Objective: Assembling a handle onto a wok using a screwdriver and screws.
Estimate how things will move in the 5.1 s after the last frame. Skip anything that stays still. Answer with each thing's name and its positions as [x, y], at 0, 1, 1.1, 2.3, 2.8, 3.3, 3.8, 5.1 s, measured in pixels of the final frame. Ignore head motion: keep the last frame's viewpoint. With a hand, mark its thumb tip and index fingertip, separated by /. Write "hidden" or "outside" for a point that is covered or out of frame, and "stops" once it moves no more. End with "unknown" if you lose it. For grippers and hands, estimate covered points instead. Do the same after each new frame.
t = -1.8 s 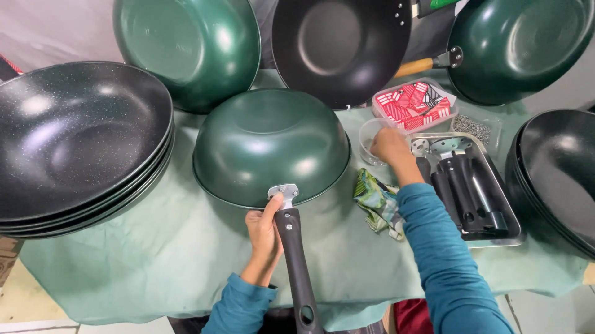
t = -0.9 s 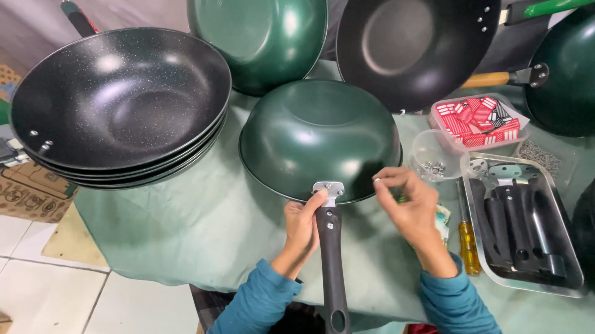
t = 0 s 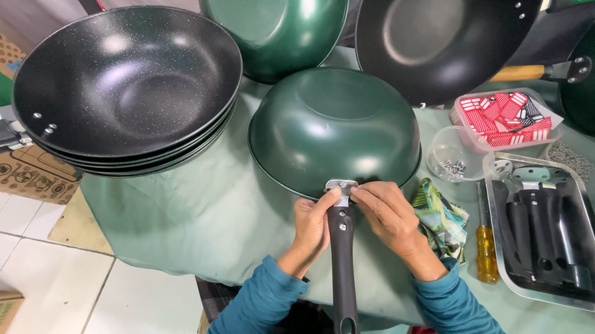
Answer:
left hand: [340, 194]/[340, 192] [343, 188]/[341, 188] [341, 188]/[340, 187] [338, 194]/[335, 198] [338, 196]/[336, 196] [337, 197]/[334, 198] [327, 193]/[329, 194] [332, 187]/[329, 176]
right hand: [355, 195]/[353, 190] [356, 195]/[354, 190] [353, 195]/[355, 188] [390, 202]/[358, 190] [390, 201]/[361, 197] [460, 158]/[451, 150] [443, 157]/[445, 155] [345, 184]/[340, 173]

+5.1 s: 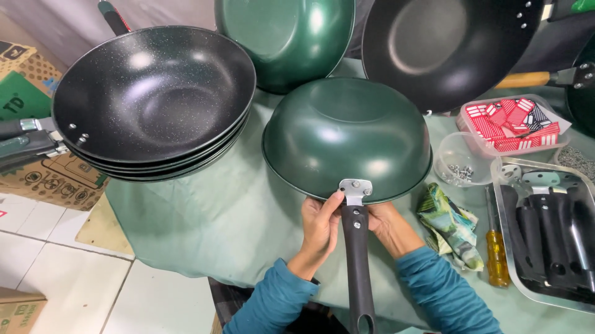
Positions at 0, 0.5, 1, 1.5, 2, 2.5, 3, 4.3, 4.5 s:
left hand: [343, 191]/[339, 180] [345, 191]/[339, 178] [348, 192]/[339, 177] [344, 194]/[334, 177] [345, 194]/[335, 181] [341, 195]/[330, 179] [348, 193]/[337, 188] [344, 201]/[338, 192] [344, 203]/[337, 191]
right hand: [355, 189]/[349, 179] [370, 197]/[364, 189] [377, 209]/[369, 203] [357, 187]/[348, 183] [356, 186]/[348, 185] [440, 188]/[434, 191] [452, 170]/[453, 166] [352, 203]/[342, 202] [353, 200]/[341, 199]

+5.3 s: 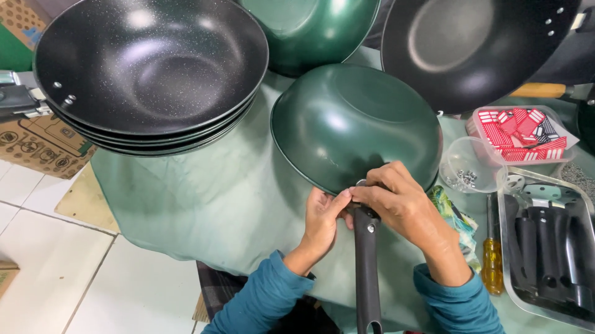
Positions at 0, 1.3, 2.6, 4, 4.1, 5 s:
green wok with handle: [356, 133] [356, 134] [358, 134] [359, 135] [358, 137] [379, 171]
small silver nut: hidden hidden hidden [370, 190] [367, 191] [339, 228]
small silver nut: [351, 191] [356, 195] [357, 192] [348, 185] [346, 187] [315, 223]
left hand: [347, 193]/[344, 180] [350, 193]/[345, 180] [350, 193]/[345, 182] [343, 187]/[335, 183] [340, 189]/[333, 184] [304, 204]/[292, 172]
right hand: [370, 179]/[361, 185] [360, 192]/[364, 193] [395, 189]/[374, 205] [445, 174]/[458, 159] [438, 176]/[453, 168] [449, 221]/[436, 220]

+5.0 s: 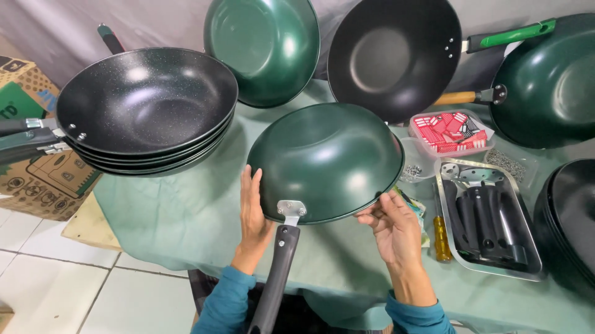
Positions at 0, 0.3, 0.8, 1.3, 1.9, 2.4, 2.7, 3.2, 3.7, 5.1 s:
green wok with handle: [325, 163] [333, 169] [348, 147] [323, 153] [325, 150] [325, 150] [324, 149] [325, 148] [327, 150] [331, 150]
yellow-handled screwdriver: [440, 229] [440, 229] [440, 229] [440, 229] [440, 229] [440, 229] [440, 229] [431, 243] [487, 246] [326, 152]
small silver nut: [301, 212] [291, 200] hidden hidden hidden hidden hidden hidden hidden hidden
small silver screw: hidden hidden hidden [247, 152] [259, 125] [261, 125] [261, 124] [258, 122] [260, 122] [268, 108]
small silver nut: [282, 210] [267, 197] hidden hidden hidden hidden hidden hidden hidden hidden
left hand: [272, 197]/[257, 168] [271, 187]/[250, 156] [253, 181]/[257, 158] [267, 182]/[265, 180] [264, 166]/[261, 157] [261, 167]/[268, 164] [262, 167]/[268, 161] [260, 165]/[268, 156] [259, 163]/[260, 150] [272, 142]/[264, 116]
right hand: [386, 196]/[377, 197] [431, 168]/[403, 157] [403, 160]/[417, 143] [391, 166]/[409, 146] [413, 179]/[411, 170] [438, 264]/[443, 251] [423, 259]/[436, 241] [421, 267]/[428, 269] [492, 300]/[509, 268] [350, 162]/[343, 154]

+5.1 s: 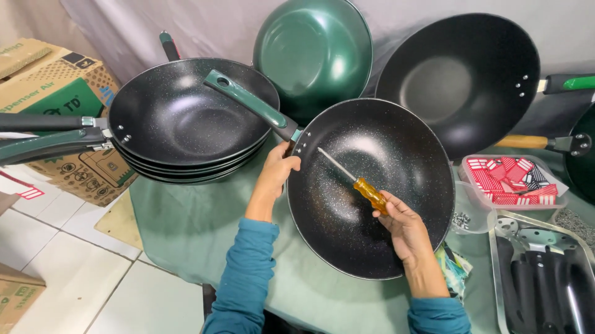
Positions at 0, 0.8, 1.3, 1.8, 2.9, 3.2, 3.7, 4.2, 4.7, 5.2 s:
yellow-handled screwdriver: [363, 186] [352, 176] [347, 168] [348, 168] [349, 168] [347, 163] [352, 159] stops
small silver screw: [308, 135] [295, 140] stops
left hand: [307, 171]/[302, 141] [294, 173]/[291, 144] [292, 174]/[291, 142] [290, 177]/[294, 141] [291, 178]/[295, 141] [291, 179]/[295, 144] [291, 173]/[298, 135] [292, 173]/[297, 135] [291, 173]/[297, 135] [291, 179]/[295, 142]
right hand: [388, 203]/[382, 192] [380, 194]/[375, 185] [380, 183]/[374, 174] [382, 183]/[375, 174] [383, 184]/[377, 175] [378, 183]/[378, 166] [395, 175]/[395, 169] [397, 179]/[401, 168] [394, 181]/[397, 166] [394, 178]/[400, 161]

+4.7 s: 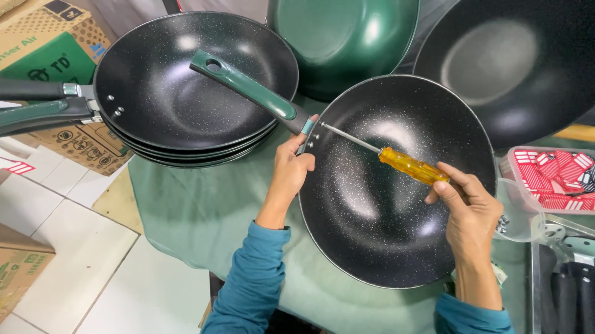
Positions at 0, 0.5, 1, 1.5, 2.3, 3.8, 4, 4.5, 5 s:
left hand: [310, 165]/[320, 118] [309, 171]/[316, 126] [311, 173]/[308, 133] [307, 174]/[311, 135] stops
right hand: [437, 183]/[443, 164] [436, 179]/[445, 159] [431, 178]/[427, 161] [434, 177]/[432, 158] [433, 181]/[435, 159] [437, 181]/[441, 157] [433, 182]/[438, 158] [437, 177]/[431, 164] [430, 182]/[437, 161]

